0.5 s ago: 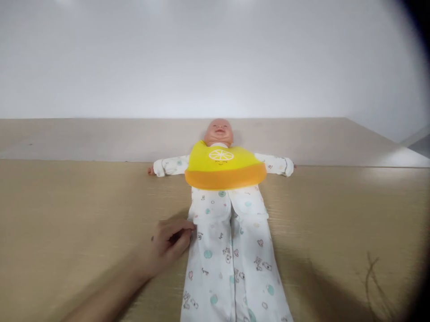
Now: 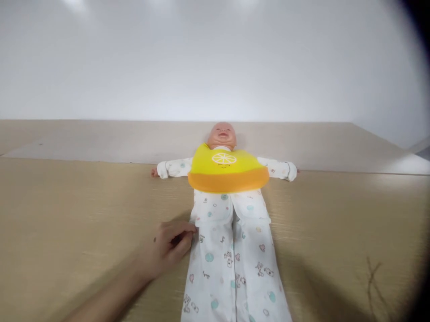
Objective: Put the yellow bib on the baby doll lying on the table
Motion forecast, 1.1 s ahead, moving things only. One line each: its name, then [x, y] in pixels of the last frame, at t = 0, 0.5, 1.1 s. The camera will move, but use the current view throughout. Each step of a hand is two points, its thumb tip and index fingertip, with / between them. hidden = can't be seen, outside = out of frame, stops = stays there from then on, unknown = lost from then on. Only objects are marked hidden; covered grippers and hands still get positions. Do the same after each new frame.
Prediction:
left hand: [190, 234]/[197, 233] [185, 218]/[192, 219] [189, 132]/[195, 143]

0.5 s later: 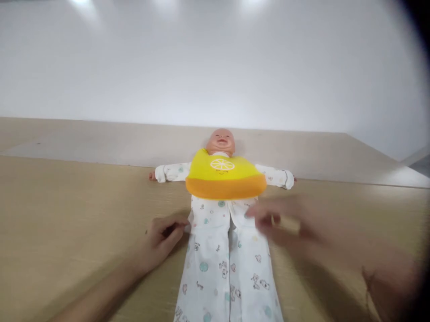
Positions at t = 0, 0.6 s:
left hand: [180, 226]/[187, 227] [189, 139]/[195, 149]
right hand: [258, 229]/[248, 227] [241, 146]/[239, 153]

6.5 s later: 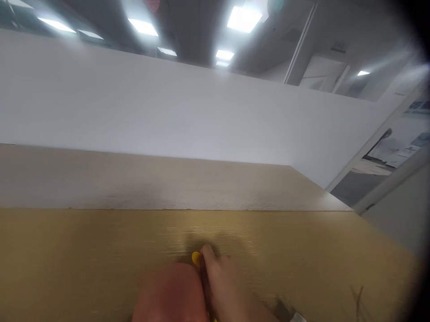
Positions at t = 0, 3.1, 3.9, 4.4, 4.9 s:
yellow bib with orange pocket: [197, 259] [316, 264] stops
baby doll in white pajamas: hidden outside outside outside [202, 246]

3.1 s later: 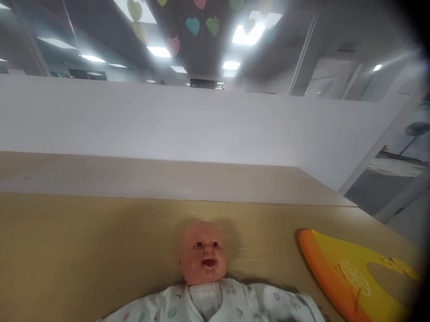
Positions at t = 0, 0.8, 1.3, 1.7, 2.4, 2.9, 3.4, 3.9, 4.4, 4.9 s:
baby doll in white pajamas: [210, 309] outside [231, 294] [216, 227] [211, 222] [213, 223] [213, 223] [216, 228] [217, 229] [214, 231]

